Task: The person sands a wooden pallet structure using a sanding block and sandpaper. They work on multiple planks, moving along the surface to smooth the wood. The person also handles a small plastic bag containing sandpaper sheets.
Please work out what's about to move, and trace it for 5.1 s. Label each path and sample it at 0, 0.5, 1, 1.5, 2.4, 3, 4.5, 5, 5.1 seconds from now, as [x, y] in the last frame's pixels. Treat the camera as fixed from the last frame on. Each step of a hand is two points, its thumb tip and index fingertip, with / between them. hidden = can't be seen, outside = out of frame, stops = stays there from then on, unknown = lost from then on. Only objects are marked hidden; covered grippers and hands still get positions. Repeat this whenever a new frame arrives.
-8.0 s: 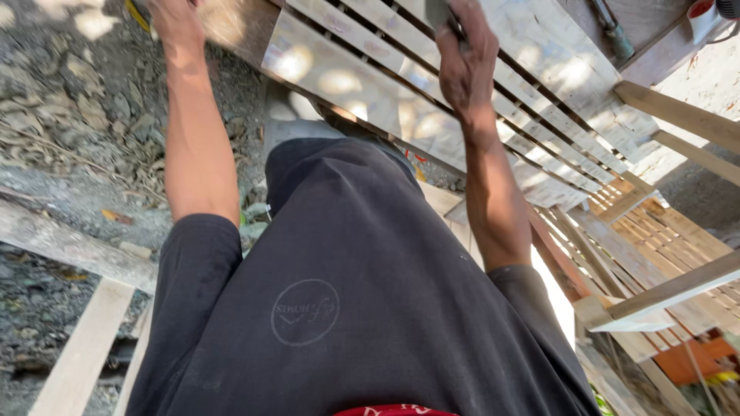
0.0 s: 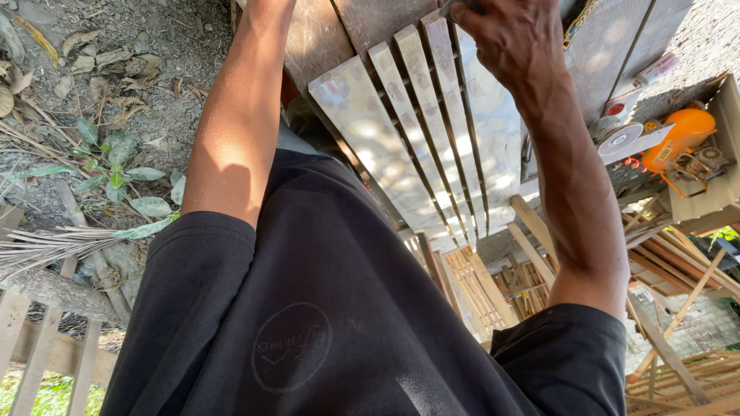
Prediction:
metal plate with putty and red hardener: hidden hidden outside [458, 141] [465, 157] [477, 165] [483, 163] [505, 184] [513, 202]
flat metal putty scraper: [449, 8] [520, 134] [563, 212] [541, 183] [535, 182] [534, 172] [513, 154] [493, 231] [481, 228]
right hand: [486, 0]/[461, 12] [599, 26]/[557, 10] [560, 223]/[577, 210] [530, 184]/[543, 174] [521, 182]/[538, 171] [519, 179]/[536, 169] [501, 154]/[510, 152] [480, 232]/[503, 228] [466, 233]/[490, 231]

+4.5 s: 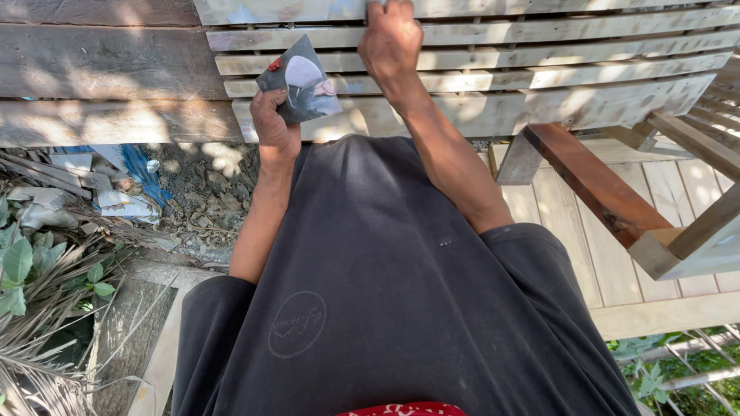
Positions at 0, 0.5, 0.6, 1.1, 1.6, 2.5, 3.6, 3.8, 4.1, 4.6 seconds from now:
metal plate with putty and red hardener: [299, 83] [321, 69] [329, 72] [319, 98] [331, 98] [322, 88] stops
flat metal putty scraper: [384, 7] [372, 105] [355, 120] [398, 129] [407, 151] [457, 77] [437, 113] [431, 110] [428, 110] [483, 104]
left hand: [279, 93]/[282, 84] [301, 78]/[305, 81] [307, 79]/[310, 81] [302, 98]/[311, 102] [308, 95]/[316, 102] [301, 95]/[302, 95] [304, 98]/[309, 91] [307, 95]/[308, 94] stops
right hand: [374, 25]/[372, 14] [369, 121]/[363, 95] [370, 134]/[354, 114] [391, 161]/[370, 147] [408, 173]/[389, 161] [454, 102]/[436, 82] [434, 130]/[418, 110] [428, 126]/[413, 105] [425, 129]/[411, 110] [476, 126]/[466, 103]

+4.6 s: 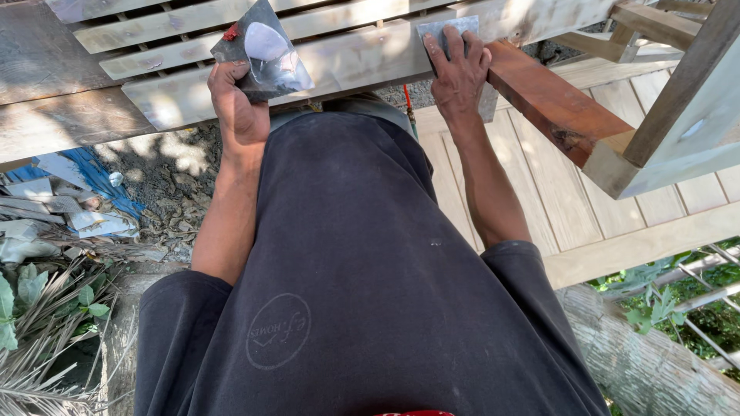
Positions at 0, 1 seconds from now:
flat metal putty scraper: [447, 37] [434, 24]
right hand: [445, 65]/[429, 40] [433, 46]/[414, 25]

